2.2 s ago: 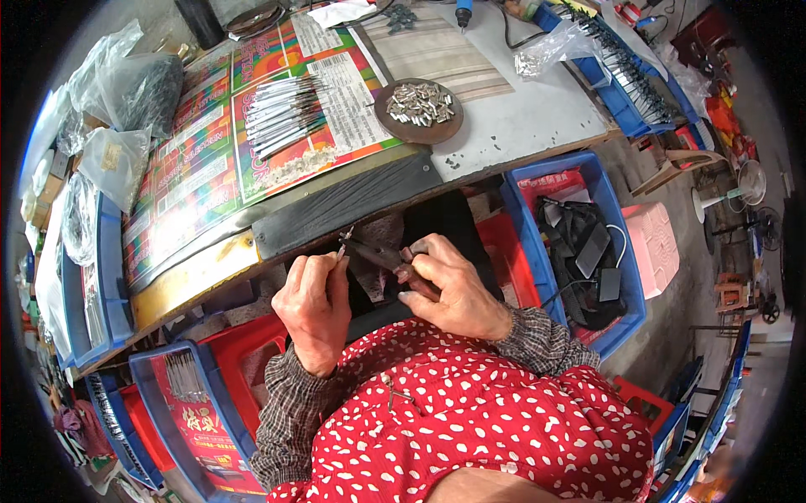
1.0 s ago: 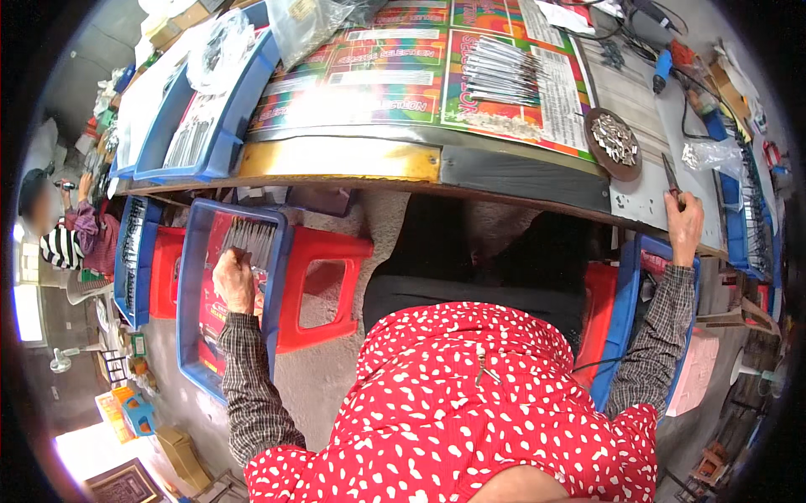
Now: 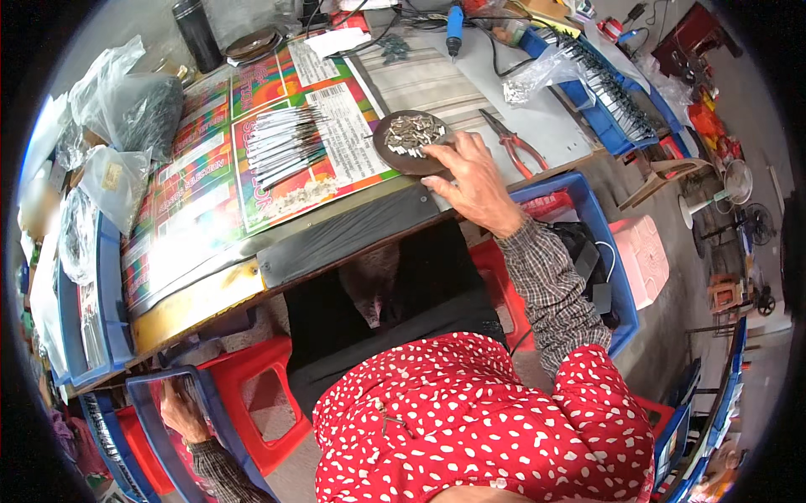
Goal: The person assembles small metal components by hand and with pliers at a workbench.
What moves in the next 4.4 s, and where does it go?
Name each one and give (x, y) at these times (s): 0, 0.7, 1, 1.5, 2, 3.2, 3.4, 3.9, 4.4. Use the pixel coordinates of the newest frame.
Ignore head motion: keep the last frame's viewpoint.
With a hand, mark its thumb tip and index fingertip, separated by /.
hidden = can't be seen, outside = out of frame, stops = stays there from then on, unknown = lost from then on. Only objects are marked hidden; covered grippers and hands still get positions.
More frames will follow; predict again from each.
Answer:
thin white rod with wire tip: hidden hidden hidden (296, 181) (327, 227) (374, 296) (374, 300) (370, 299) (367, 296)
small metal sleeve: hidden hidden (431, 174) (430, 187) (413, 216) (385, 272) (383, 277) (372, 276) hidden
left hand: (176, 383)/(171, 377) (262, 224)/(264, 216) (280, 187)/(278, 186) (282, 194)/(280, 188) (313, 241)/(313, 231) (369, 306)/(367, 301) (371, 308)/(371, 304) (365, 305)/(358, 301) (367, 304)/(358, 302)
right hand: (429, 179)/(432, 147) (435, 179)/(436, 161) (435, 177)/(437, 168) (431, 195)/(436, 183) (413, 225)/(414, 212) (381, 277)/(377, 273) (379, 282)/(376, 280) (368, 282)/(373, 281) (363, 279)/(375, 278)

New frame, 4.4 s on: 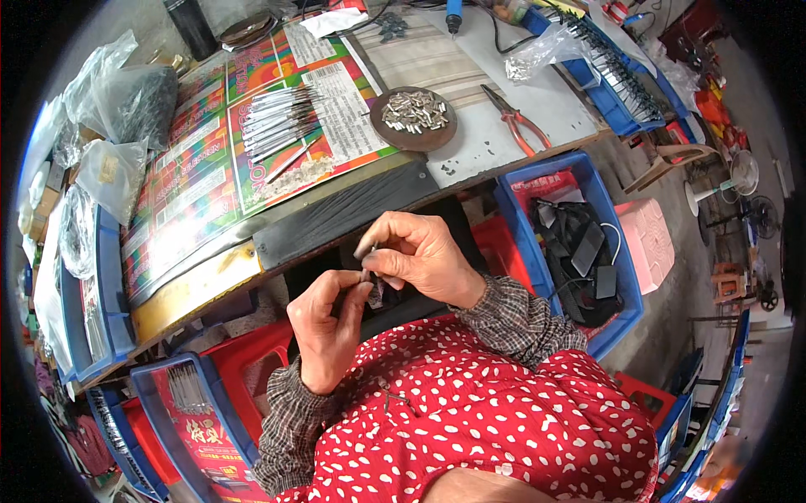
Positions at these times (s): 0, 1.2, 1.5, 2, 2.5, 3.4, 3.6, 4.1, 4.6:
red-handled needle-nose pliers: (511, 116) (511, 116) (511, 116) (511, 116) (507, 116) (418, 256) (411, 265) (412, 270) (397, 271)
thin white rod with wire tip: (365, 277) (370, 282) (366, 274) (358, 269) (350, 264) (343, 275) (345, 278) (356, 287) (346, 267)
left hand: (365, 285)/(356, 283) (370, 289)/(362, 287) (362, 280)/(356, 280) (367, 276)/(358, 276) (352, 275)/(351, 273) (348, 285)/(347, 279) (350, 290)/(349, 282) (360, 299)/(357, 294) (343, 276)/(337, 277)
right hand: (360, 259)/(373, 258) (370, 266)/(385, 264) (363, 255)/(377, 257) (369, 248)/(375, 236) (501, 136)/(519, 110) (435, 292)/(434, 268) (432, 302)/(434, 277) (430, 297)/(432, 277) (413, 301)/(417, 284)

